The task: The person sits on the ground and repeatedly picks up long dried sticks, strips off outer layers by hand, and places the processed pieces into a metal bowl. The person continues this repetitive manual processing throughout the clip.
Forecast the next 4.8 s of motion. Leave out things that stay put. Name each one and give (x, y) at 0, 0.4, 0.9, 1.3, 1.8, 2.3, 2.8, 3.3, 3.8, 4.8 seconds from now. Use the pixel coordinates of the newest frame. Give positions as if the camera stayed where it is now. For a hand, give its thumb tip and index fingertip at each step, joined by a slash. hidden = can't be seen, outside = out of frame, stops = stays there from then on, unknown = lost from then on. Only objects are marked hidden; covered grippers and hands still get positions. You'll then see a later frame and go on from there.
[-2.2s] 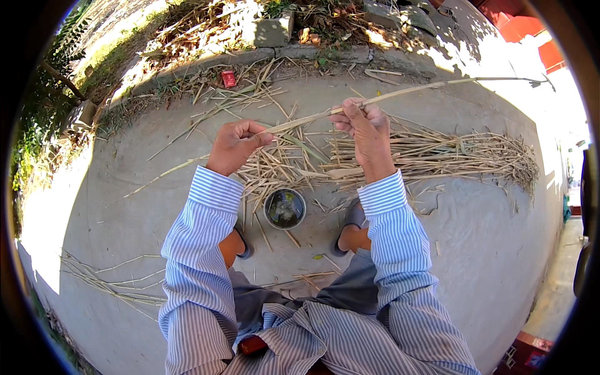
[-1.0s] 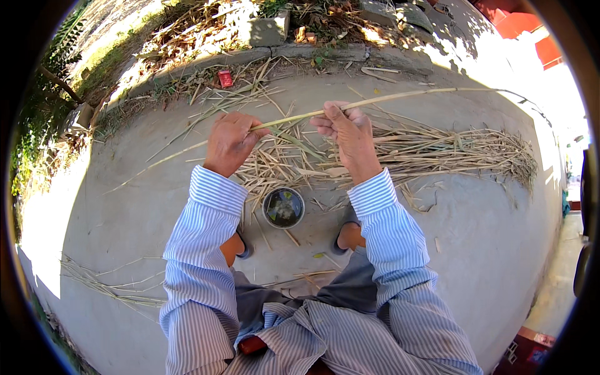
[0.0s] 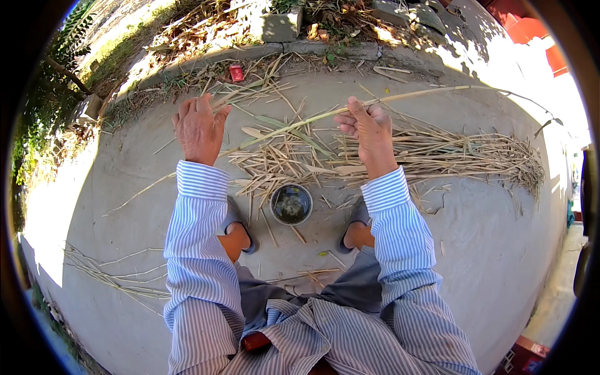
long dried stalk: (300, 123) (298, 119) (298, 119) (294, 126) (299, 115) (290, 111) (290, 113) (281, 116) (278, 117) (263, 133)
left hand: (228, 104)/(214, 101) (231, 147)/(223, 144) (285, 126)/(281, 121) (232, 102)/(223, 101) (252, 136)/(243, 132) (261, 125)/(255, 119) (240, 88)/(238, 89) (269, 123)/(265, 114) (269, 121)/(259, 115) (233, 103)/(222, 99)
right hand: (352, 99)/(349, 105) (376, 95)/(372, 100) (344, 99)/(341, 102) (350, 101)/(347, 104) (368, 95)/(363, 100) (364, 94)/(358, 96) (357, 94)/(351, 103) (361, 92)/(356, 103) (348, 94)/(340, 102) (353, 97)/(345, 103)

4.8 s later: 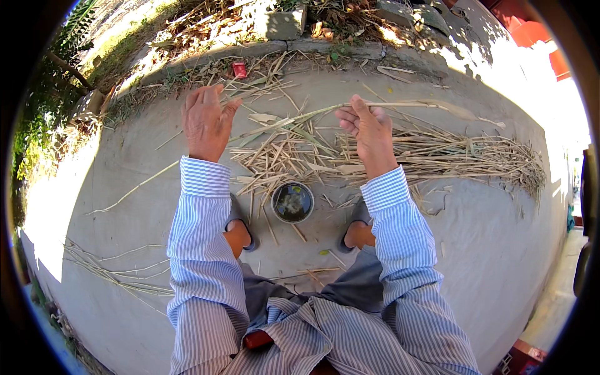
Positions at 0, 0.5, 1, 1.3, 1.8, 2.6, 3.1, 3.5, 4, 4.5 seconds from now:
long dried stalk: (267, 129) (256, 130) (250, 130) (249, 134) (246, 145) (235, 141) (240, 145) (233, 142) (239, 121) (239, 136)
left hand: (237, 99)/(226, 94) (230, 100)/(225, 104) (252, 131)/(245, 129) (286, 126)/(280, 124) (228, 90)/(228, 96) (226, 104)/(220, 102) (261, 137)/(253, 135) (274, 137)/(268, 127) (273, 94)/(269, 93) (293, 122)/(285, 120)
right hand: (358, 96)/(350, 102) (358, 93)/(351, 99) (365, 93)/(360, 100) (347, 97)/(340, 102) (349, 100)/(344, 106) (352, 95)/(348, 101) (370, 94)/(365, 101) (361, 94)/(355, 103) (358, 100)/(353, 102) (361, 98)/(357, 99)

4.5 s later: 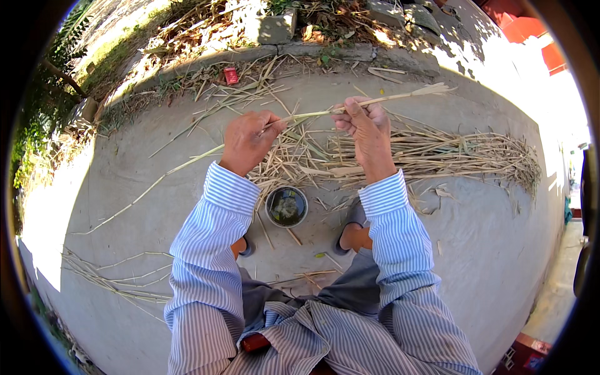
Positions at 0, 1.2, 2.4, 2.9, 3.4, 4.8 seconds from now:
long dried stalk: (230, 142) (236, 150) (202, 166) (205, 168) (195, 161) (203, 174)
left hand: (283, 127)/(275, 125) (240, 105)/(234, 105) (273, 134)/(267, 130) (265, 117)/(264, 120) (259, 125)/(250, 124) (286, 125)/(287, 126)
right hand: (350, 101)/(347, 101) (350, 99)/(344, 105) (333, 99)/(325, 102) (331, 98)/(325, 105) (342, 93)/(337, 100) (323, 105)/(315, 116)

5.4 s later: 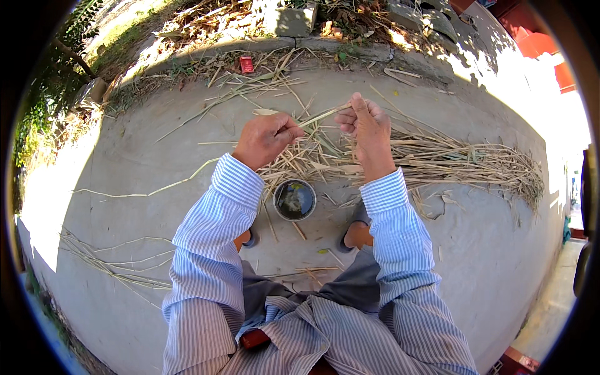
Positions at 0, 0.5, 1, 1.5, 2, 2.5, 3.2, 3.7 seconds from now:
long dried stalk: (204, 165) (169, 192) (142, 208) (128, 259) hidden hidden hidden hidden
left hand: (299, 133)/(294, 134) (285, 142)/(284, 135) (158, 207)/(158, 202) (124, 268)/(123, 268) (165, 228)/(162, 222) (290, 181)/(294, 165) (239, 116)/(240, 111) (282, 216)/(285, 209)
right hand: (364, 95)/(353, 104) (326, 107)/(323, 106) (321, 109)/(318, 111) (299, 135)/(300, 135) (418, 113)/(405, 105) (395, 217)/(392, 218) (382, 227)/(378, 229) (406, 164)/(403, 175)

